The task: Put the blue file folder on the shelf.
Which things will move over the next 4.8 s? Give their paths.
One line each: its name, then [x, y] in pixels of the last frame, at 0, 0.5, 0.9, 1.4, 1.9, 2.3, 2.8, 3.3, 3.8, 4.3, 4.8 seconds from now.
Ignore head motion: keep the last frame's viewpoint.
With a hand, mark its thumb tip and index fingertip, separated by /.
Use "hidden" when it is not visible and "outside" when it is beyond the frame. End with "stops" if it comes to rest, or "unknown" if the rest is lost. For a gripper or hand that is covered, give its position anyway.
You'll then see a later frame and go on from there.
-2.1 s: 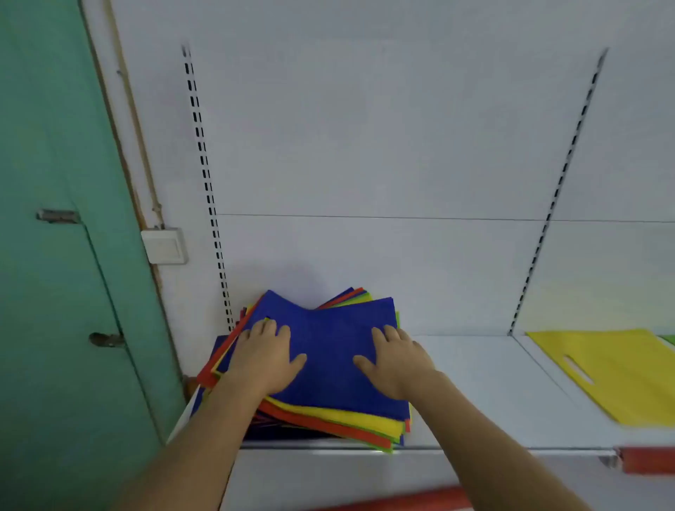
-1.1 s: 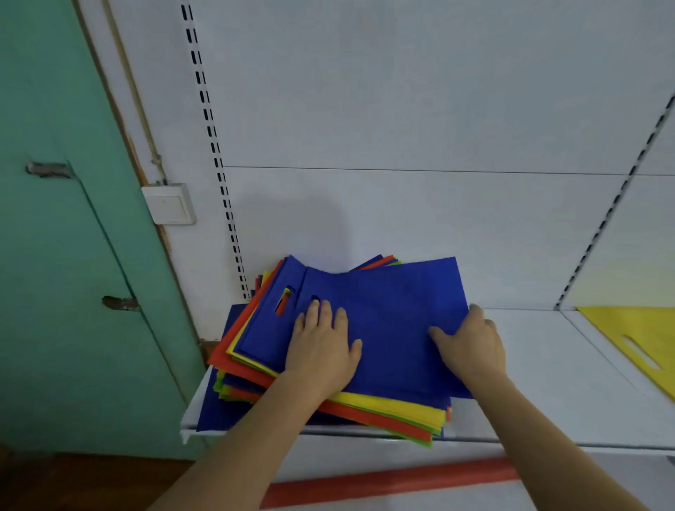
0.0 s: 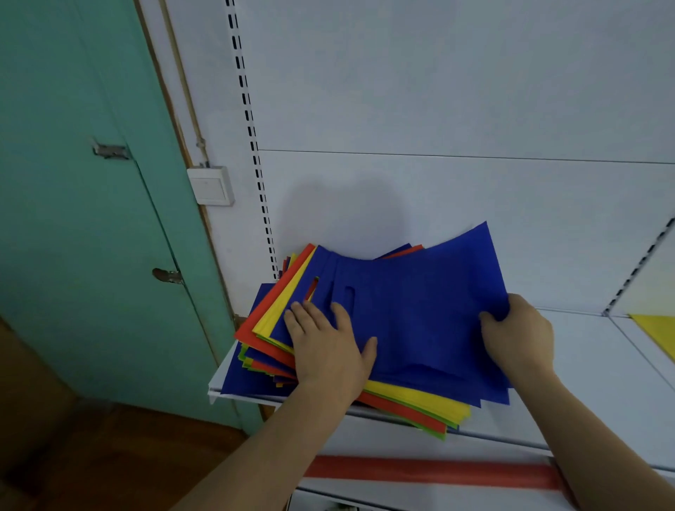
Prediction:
bunch of blue file folders: [411, 319] [423, 323] [414, 330] [449, 246] [450, 249] [531, 269] outside hidden outside outside outside
left hand: [372, 337]/[330, 299] [373, 338]/[355, 316] [353, 340]/[337, 335] [352, 255]/[343, 245] [363, 243]/[366, 265] [405, 237]/[412, 223] outside outside outside outside outside
right hand: [490, 319]/[498, 324] [486, 329]/[492, 320] [486, 338]/[490, 338] [526, 273]/[546, 259] [529, 313]/[524, 298] outside outside unknown

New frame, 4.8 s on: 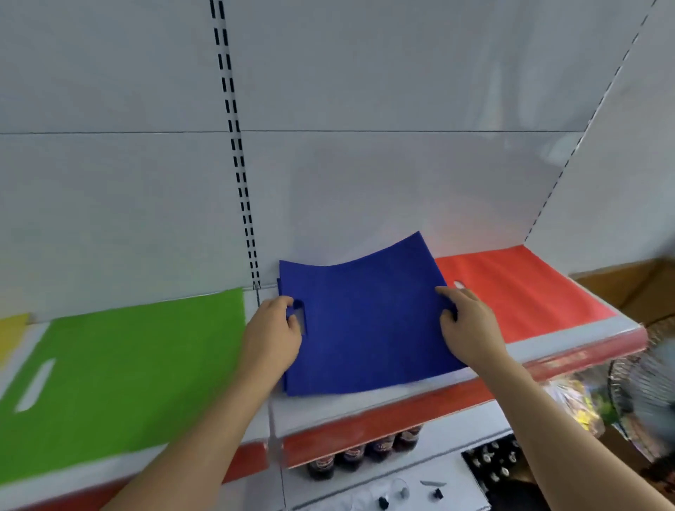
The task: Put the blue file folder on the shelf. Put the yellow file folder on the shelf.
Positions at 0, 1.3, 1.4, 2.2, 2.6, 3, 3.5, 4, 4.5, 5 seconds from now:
bunch of blue file folders: [367, 321] [375, 309] stops
left hand: [289, 317]/[290, 301] [262, 336]/[220, 315] [223, 353]/[173, 330] unknown
right hand: [452, 316]/[440, 292] [333, 328]/[339, 286] [294, 347]/[300, 298] outside outside outside outside outside outside outside

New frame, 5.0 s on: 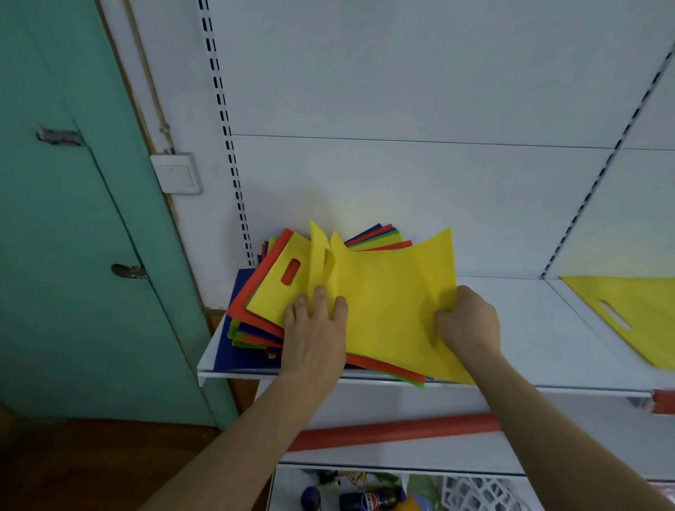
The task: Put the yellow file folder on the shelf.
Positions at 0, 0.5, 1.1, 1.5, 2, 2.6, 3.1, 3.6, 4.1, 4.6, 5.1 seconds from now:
bunch of yellow file folders: [385, 306] [391, 305] [411, 301] [402, 302] [409, 290] [431, 235] [415, 234] [483, 266] outside [673, 323] [620, 327]
left hand: [340, 324]/[339, 298] [340, 323]/[324, 290] [354, 307]/[358, 303] [338, 303]/[346, 268] [333, 279]/[332, 252] [335, 244]/[340, 231] [345, 248]/[351, 230] [401, 242]/[406, 254] [618, 308]/[626, 285] [631, 315]/[622, 298] [604, 324]/[589, 321]
right hand: [452, 320]/[454, 316] [449, 320]/[459, 317] [467, 311]/[465, 313] [466, 311]/[466, 315] [475, 296]/[481, 304] [495, 267]/[508, 253] [484, 281]/[485, 259] [619, 306]/[639, 281] outside outside outside

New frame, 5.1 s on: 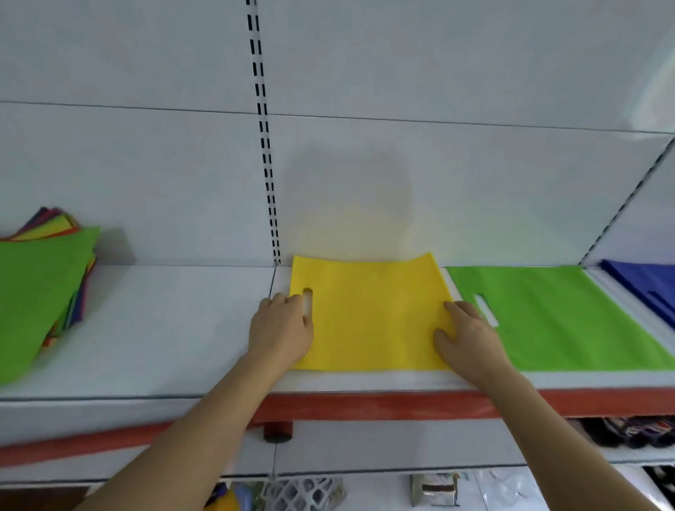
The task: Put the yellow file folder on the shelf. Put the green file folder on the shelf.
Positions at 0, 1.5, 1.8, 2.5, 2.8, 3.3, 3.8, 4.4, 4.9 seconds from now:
bunch of green file folders: [37, 295] [37, 295] [37, 295] [44, 295] [37, 311] [45, 304] [21, 254] [8, 219] [80, 284]
left hand: [303, 315]/[298, 312] outside outside outside outside outside outside outside outside
right hand: [442, 340]/[450, 312] [99, 363]/[146, 313] outside/[54, 313] [59, 299]/[105, 280] [90, 312]/[92, 325] [89, 319]/[93, 310] [46, 253]/[41, 259] [84, 279]/[89, 249] [169, 367]/[167, 330]

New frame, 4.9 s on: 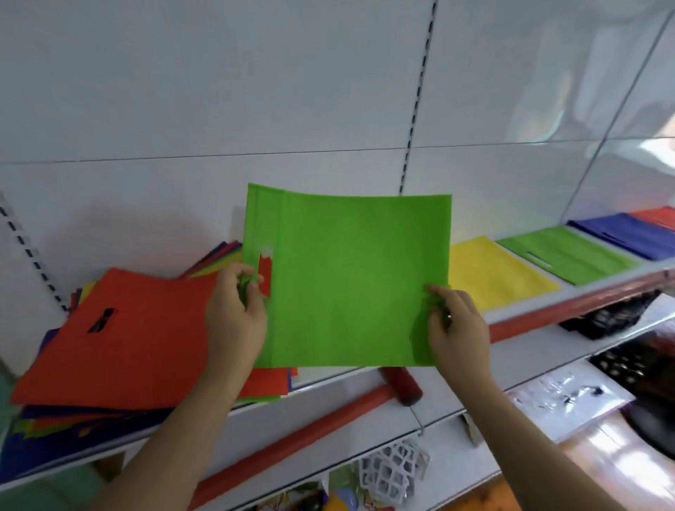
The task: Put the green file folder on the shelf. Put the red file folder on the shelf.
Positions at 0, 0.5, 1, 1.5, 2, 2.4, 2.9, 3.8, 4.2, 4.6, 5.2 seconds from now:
bunch of green file folders: [350, 279] [571, 296] [615, 274] [577, 257] [551, 260] [549, 260] [550, 252] stops
bunch of red file folders: [148, 342] [148, 342] [148, 342] [148, 342] [148, 342] [148, 342] [148, 342] [148, 342] [148, 342] [148, 342] [137, 363]
left hand: [250, 290]/[250, 274] [482, 289]/[484, 266] [543, 269]/[543, 251] [532, 260]/[521, 246] [527, 267]/[513, 262] [541, 263]/[514, 267] [537, 262]/[508, 252] [388, 376]/[334, 374] [240, 378]/[181, 376] [179, 358]/[128, 352] [205, 366]/[159, 364]
right hand: [440, 316]/[431, 292] outside/[667, 316] outside [644, 256]/[631, 243] [591, 257]/[585, 250] [585, 257]/[581, 256] [570, 257]/[553, 239] [413, 351]/[385, 310] [271, 351]/[262, 307] [230, 347]/[236, 312] [286, 322]/[293, 295]

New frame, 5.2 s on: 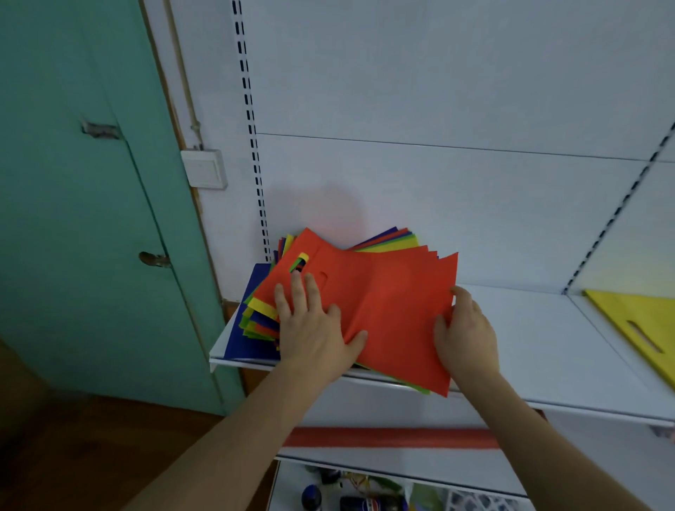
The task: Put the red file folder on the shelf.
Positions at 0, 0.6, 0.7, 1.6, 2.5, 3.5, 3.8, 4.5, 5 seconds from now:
bunch of red file folders: [374, 311] [396, 312] [400, 311] [405, 307] [392, 269] [445, 243] [584, 287] outside outside
left hand: [365, 333]/[326, 316] [384, 332]/[363, 294] [391, 317]/[366, 279] [349, 265]/[323, 266] [322, 259]/[331, 259] [353, 240]/[357, 238] [469, 257]/[469, 233] outside outside
right hand: [442, 321]/[454, 297] [454, 311]/[451, 307] [456, 310]/[455, 308] [469, 314]/[469, 310] [458, 293]/[459, 284] [561, 287]/[578, 257] outside outside outside

